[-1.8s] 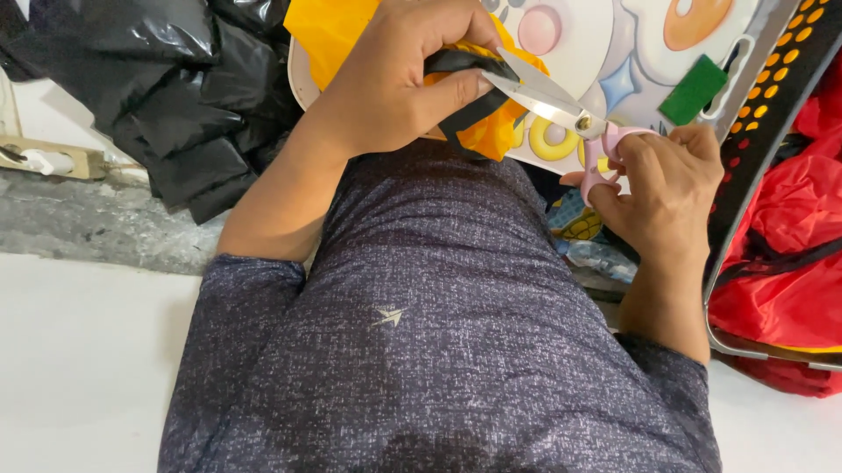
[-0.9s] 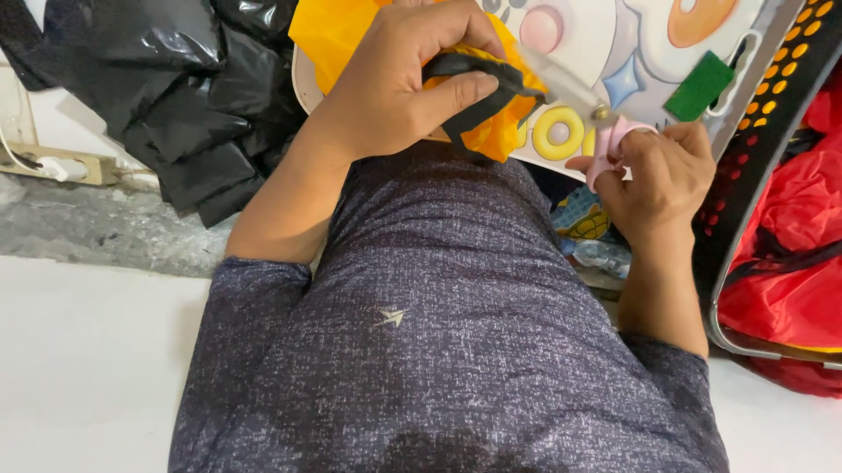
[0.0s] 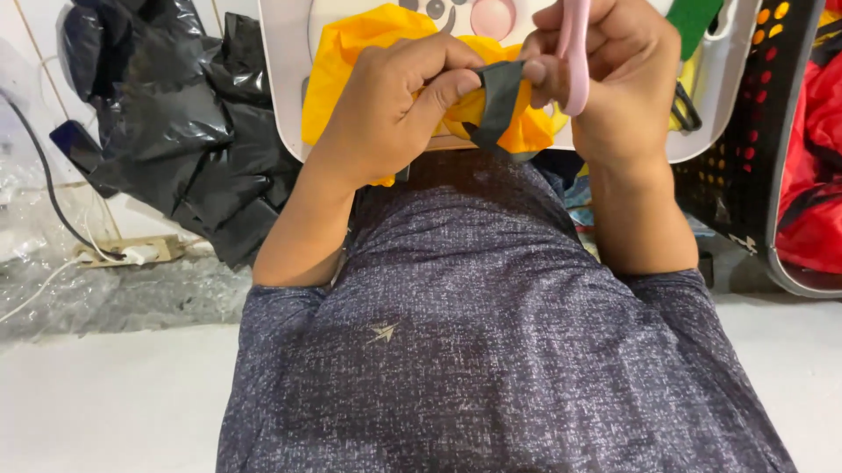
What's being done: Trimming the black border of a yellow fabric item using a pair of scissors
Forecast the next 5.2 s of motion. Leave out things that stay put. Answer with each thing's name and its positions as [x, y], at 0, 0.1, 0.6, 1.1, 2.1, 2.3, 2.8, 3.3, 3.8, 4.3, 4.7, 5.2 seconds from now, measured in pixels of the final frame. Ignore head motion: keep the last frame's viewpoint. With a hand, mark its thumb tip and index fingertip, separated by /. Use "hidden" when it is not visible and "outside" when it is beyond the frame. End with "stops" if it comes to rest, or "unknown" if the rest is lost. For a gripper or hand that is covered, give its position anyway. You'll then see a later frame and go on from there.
yellow fabric item with black border: [447, 95] [443, 93] [431, 85] [444, 115] [435, 105] [432, 99] [433, 116] [433, 122] [434, 122] [431, 120] [423, 123] [421, 123]
pink-handled scissors: [575, 33] [571, 34] [552, 50] [531, 59] [572, 86] [579, 95] [535, 126] [541, 123] [586, 107] [591, 104] [534, 119] [536, 116]
left hand: [475, 73]/[477, 84] [471, 76]/[478, 83] [466, 86]/[449, 89] [462, 106]/[463, 103] [458, 110]/[456, 110] [443, 103]/[445, 102] [435, 108]/[454, 105] [435, 107]/[453, 110] [432, 105]/[445, 103] [430, 98]/[441, 98] stops
right hand: [521, 62]/[542, 30] [519, 58]/[544, 25] [501, 82]/[542, 56] [486, 48]/[542, 75] [526, 176]/[581, 116] [547, 190]/[595, 128] [536, 180]/[584, 152] [548, 145]/[597, 146] [558, 198]/[601, 134] [547, 177]/[603, 134] [523, 151]/[577, 146] [527, 147]/[589, 154]

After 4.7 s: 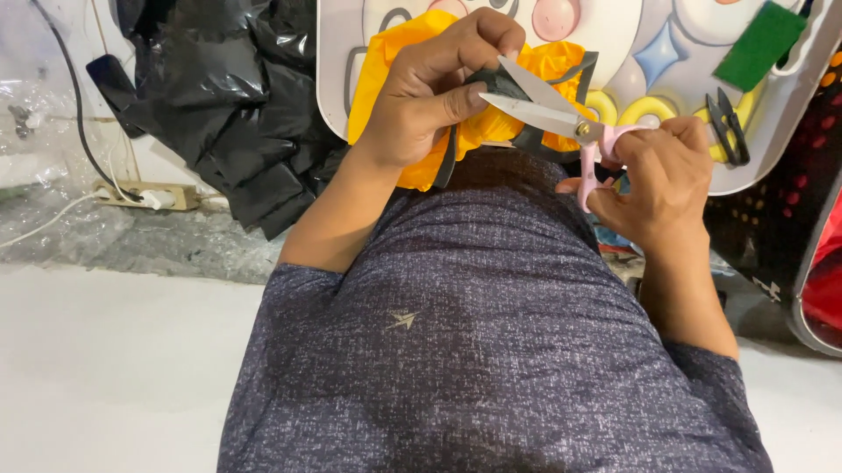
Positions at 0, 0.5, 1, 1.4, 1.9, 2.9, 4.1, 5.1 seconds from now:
yellow fabric item with black border: [476, 116] [474, 115] [467, 115] [465, 119] [460, 109] [458, 97] [463, 74] [464, 62]
pink-handled scissors: [580, 129] [582, 127] [589, 128] [582, 124] [608, 102] [623, 44] [573, 116] [570, 118]
left hand: [487, 89]/[502, 88] [486, 91]/[498, 86] [472, 80]/[493, 77] [469, 84]/[491, 80] [477, 70]/[487, 67] [502, 102]/[503, 109] [504, 80]/[499, 74] [502, 90]/[502, 84]
right hand: [563, 160]/[619, 164] [567, 156]/[630, 174] [562, 162]/[617, 161] [550, 164]/[614, 154] [580, 145]/[632, 156] [546, 106]/[600, 71] [556, 152]/[619, 157] [558, 148]/[620, 154]

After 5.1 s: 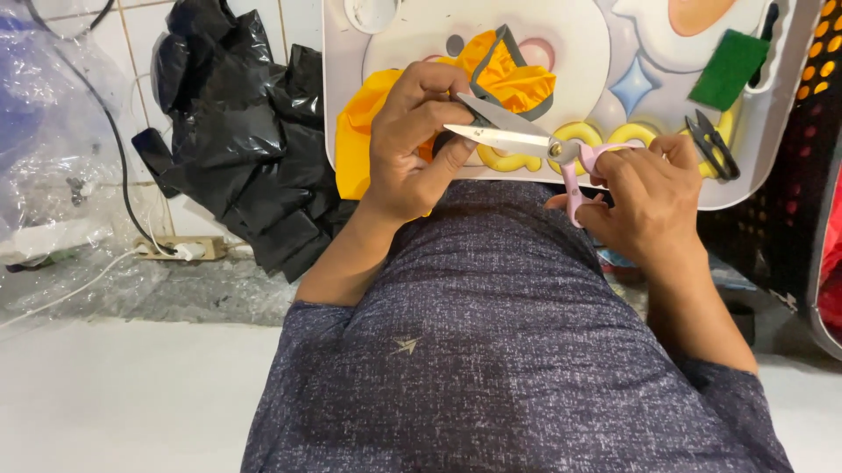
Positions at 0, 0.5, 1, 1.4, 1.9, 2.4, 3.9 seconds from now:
pink-handled scissors: [553, 148] [552, 151] [549, 151] [547, 150] [543, 149] [540, 147] [535, 146]
right hand: [546, 176]/[603, 178] [547, 175]/[604, 187] [538, 182]/[601, 191] [541, 173]/[595, 185] [535, 170]/[587, 182] [535, 164]/[581, 173] [524, 169]/[577, 187]

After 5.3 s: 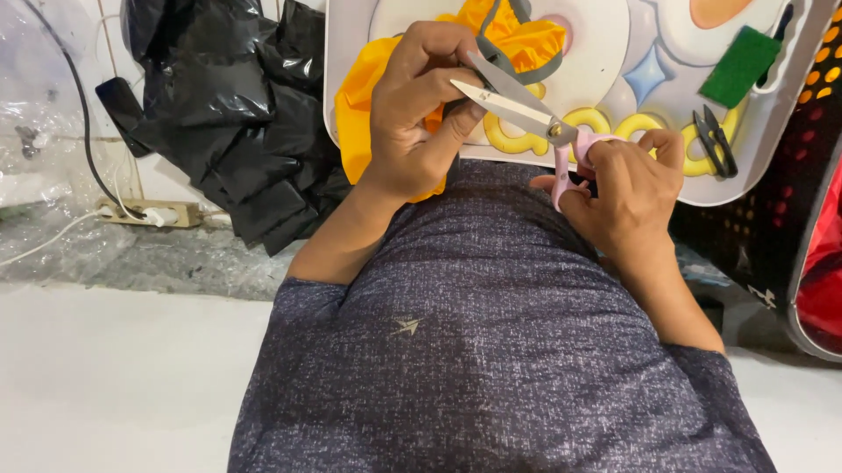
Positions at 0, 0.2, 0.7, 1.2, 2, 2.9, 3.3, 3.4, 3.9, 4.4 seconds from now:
yellow fabric item with black border: [445, 85] [442, 90] [440, 86] [443, 85] [442, 99] [441, 108] [434, 107] [434, 111] [442, 114] [451, 121]
pink-handled scissors: [553, 129] [552, 132] [547, 137] [545, 134] [555, 126] [562, 135] [562, 129] [562, 130] [697, 94] [567, 137]
left hand: [484, 96]/[489, 96] [481, 100]/[481, 101] [477, 105]/[472, 113] [476, 108]/[473, 110] [484, 100]/[481, 100] [478, 109]/[485, 102] [475, 109]/[490, 104] [476, 107]/[488, 103] [462, 100]/[465, 105] [452, 94]/[469, 97]
right hand: [540, 151]/[594, 172] [536, 156]/[593, 177] [535, 157]/[587, 185] [527, 164]/[586, 179] [538, 152]/[591, 181] [547, 154]/[603, 164] [543, 153]/[605, 152] [545, 158]/[607, 155] [600, 152]/[646, 120] [546, 160]/[598, 165]

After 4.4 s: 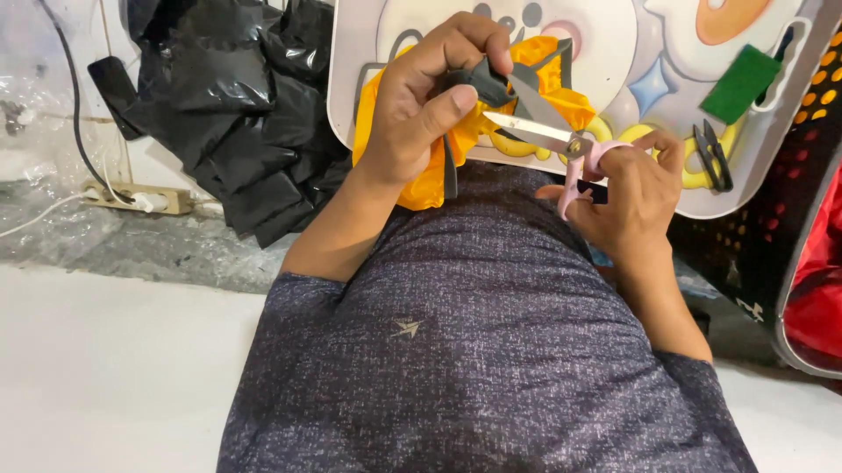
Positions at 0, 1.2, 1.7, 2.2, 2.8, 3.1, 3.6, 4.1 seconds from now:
yellow fabric item with black border: [463, 118] [462, 115] [458, 116] [463, 117] [464, 125] [459, 123] [474, 112] [516, 11]
pink-handled scissors: [571, 143] [574, 135] [566, 136] [591, 134] [572, 138] [584, 137] [622, 134] [726, 45]
left hand: [467, 90]/[482, 96] [470, 89]/[483, 93] [468, 91]/[482, 93] [470, 91]/[486, 92] [467, 90]/[488, 97] [470, 92]/[489, 97] [484, 102]/[487, 102] [505, 18]/[523, 28]
right hand: [549, 164]/[600, 172] [556, 168]/[617, 179] [547, 164]/[604, 177] [549, 183]/[611, 180] [556, 169]/[612, 174] [578, 160]/[631, 178] [573, 162]/[636, 177] [692, 125]/[701, 139]

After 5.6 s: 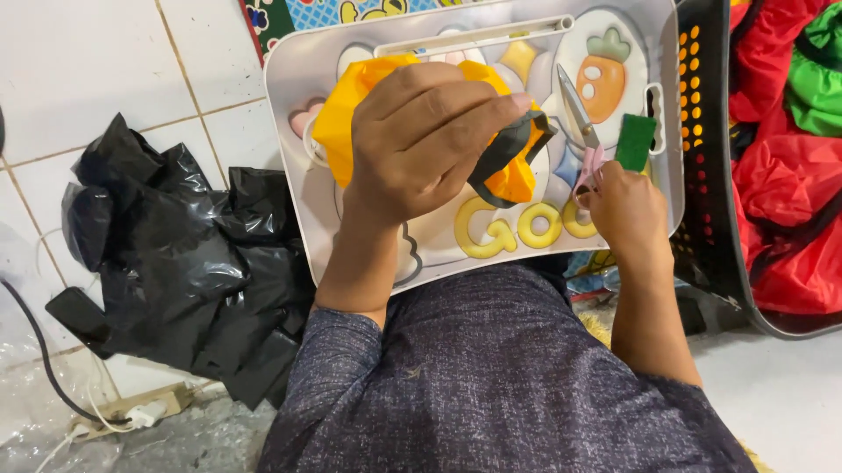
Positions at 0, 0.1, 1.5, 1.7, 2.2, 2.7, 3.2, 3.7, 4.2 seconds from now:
yellow fabric item with black border: [434, 129] [435, 133] [487, 171] [505, 167] [498, 164] [506, 149] [492, 168] [494, 171] [494, 164]
pink-handled scissors: [588, 138] [587, 138] hidden hidden [596, 220] stops
left hand: [488, 115]/[517, 106] [481, 110]/[519, 104] [520, 126]/[534, 128] [521, 127]/[515, 123] [504, 126]/[508, 131] [468, 112]/[465, 134] [509, 135]/[499, 135] [519, 143]/[515, 141] [493, 124]/[495, 136]
right hand: [590, 198]/[608, 197] [587, 199]/[606, 198] [546, 145]/[549, 131] [571, 122]/[570, 125] [582, 115]/[568, 94] [595, 90]/[580, 80] [578, 118]/[563, 110] [543, 131]/[551, 119] [577, 130]/[577, 141]

